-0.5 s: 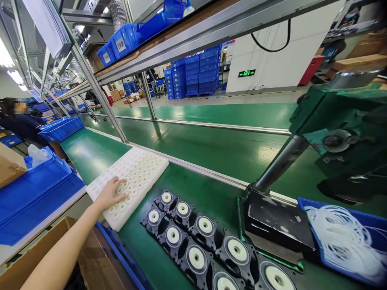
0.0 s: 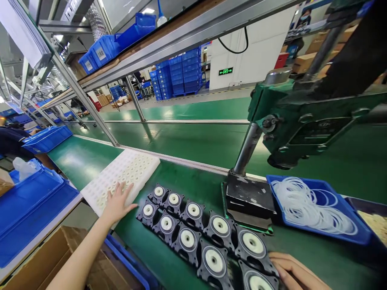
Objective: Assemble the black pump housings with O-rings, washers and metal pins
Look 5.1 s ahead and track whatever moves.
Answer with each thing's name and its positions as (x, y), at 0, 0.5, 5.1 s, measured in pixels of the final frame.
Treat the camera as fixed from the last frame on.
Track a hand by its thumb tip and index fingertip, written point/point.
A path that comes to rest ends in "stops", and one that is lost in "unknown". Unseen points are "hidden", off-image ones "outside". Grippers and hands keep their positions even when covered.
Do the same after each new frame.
left hand: (132, 198)/(130, 184) (132, 189)/(130, 178) unknown

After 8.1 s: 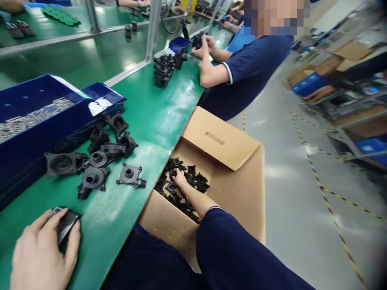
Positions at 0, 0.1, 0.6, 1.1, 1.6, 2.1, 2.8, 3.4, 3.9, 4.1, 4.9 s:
black pump cover with spout: hidden hidden hidden (169, 142) (127, 162) stops
flat dark metal plate: (64, 224) (68, 223) (60, 233) (63, 232) (44, 263) stops
thin white shaft pin: hidden hidden hidden hidden hidden hidden (79, 112) (53, 197) outside stops
left hand: (81, 224)/(72, 210) (80, 223)/(70, 211) (75, 232)/(67, 218) (75, 236)/(72, 220) outside outside unknown
right hand: (172, 174)/(174, 172) (171, 174)/(173, 172) (169, 177)/(171, 175) (171, 137)/(170, 138) (114, 114)/(115, 112) (87, 121)/(85, 116) (73, 101)/(86, 110) outside outside outside outside

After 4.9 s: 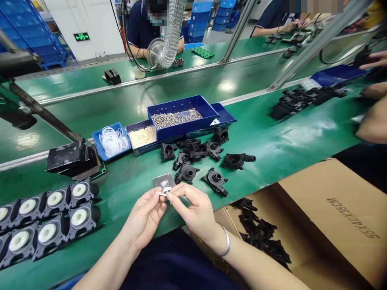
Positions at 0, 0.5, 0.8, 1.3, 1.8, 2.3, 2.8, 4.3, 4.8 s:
white round impeller: (79, 217) (79, 217) (79, 217) (79, 217) (79, 217) (79, 217) (79, 217) (79, 217) (114, 212)
black square pump housing: (81, 222) (81, 222) (81, 222) (81, 222) (81, 222) (81, 222) (81, 222) (81, 222) (114, 218)
black pump cover with spout: (187, 173) (187, 173) (187, 173) (178, 188) (154, 193) (150, 194) (150, 192) (160, 173) (140, 182)
thin white shaft pin: (164, 193) (165, 196) (189, 186) (185, 186) (169, 193) (157, 195) (154, 195) hidden (129, 196)
tiny cream washer: (161, 193) (164, 195) (188, 185) (183, 185) (167, 192) (155, 194) (152, 194) hidden hidden
left hand: (160, 192)/(159, 190) (163, 194)/(160, 185) (175, 206)/(168, 181) (185, 198)/(178, 172) (146, 184)/(157, 173) (142, 186)/(154, 177) (144, 192)/(147, 176) (90, 231)/(75, 200) (120, 227)/(105, 196)
right hand: (169, 195)/(171, 203) (170, 202)/(168, 207) (191, 186)/(187, 192) (190, 190)/(185, 193) (175, 197)/(170, 198) (163, 200)/(160, 202) (161, 199)/(162, 212) (150, 184)/(153, 172) (134, 178)/(133, 178)

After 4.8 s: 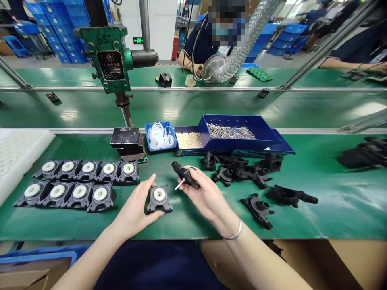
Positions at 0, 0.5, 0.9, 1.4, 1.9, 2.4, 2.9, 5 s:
black square pump housing: (159, 199) (162, 200) (159, 199) (162, 199) (156, 202) (157, 202) (152, 208) (172, 187)
black pump cover with spout: (187, 176) (162, 180) (163, 187) (165, 182) (163, 193) (163, 195) (155, 196) (172, 180)
left hand: (159, 210)/(155, 176) (165, 212)/(151, 174) (165, 212)/(153, 174) (165, 212)/(153, 173) (165, 212)/(154, 174) (164, 215)/(156, 179) (152, 213)/(149, 186) unknown
right hand: (191, 170)/(185, 169) (164, 180)/(168, 178) (159, 193)/(163, 187) (163, 178)/(167, 179) (159, 197)/(161, 191) (159, 198)/(161, 192) (157, 187)/(158, 168) (220, 121)/(221, 121)

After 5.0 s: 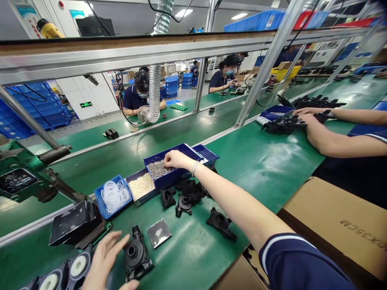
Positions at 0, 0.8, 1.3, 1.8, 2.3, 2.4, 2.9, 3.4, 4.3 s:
small metal pin: hidden (160, 216) (140, 238) (137, 242) hidden hidden hidden hidden hidden
small metal pin: hidden hidden (131, 195) (121, 266) (132, 278) (130, 281) hidden hidden hidden
small metal pin: hidden hidden hidden hidden hidden hidden hidden (167, 161) (147, 254)
right hand: (162, 164)/(164, 162) (161, 210)/(162, 212) (142, 236)/(141, 238) (141, 242)/(140, 244) (155, 191)/(152, 192) (160, 175)/(159, 176) (171, 172)/(172, 172) (168, 161)/(169, 162) (147, 251)/(148, 255)

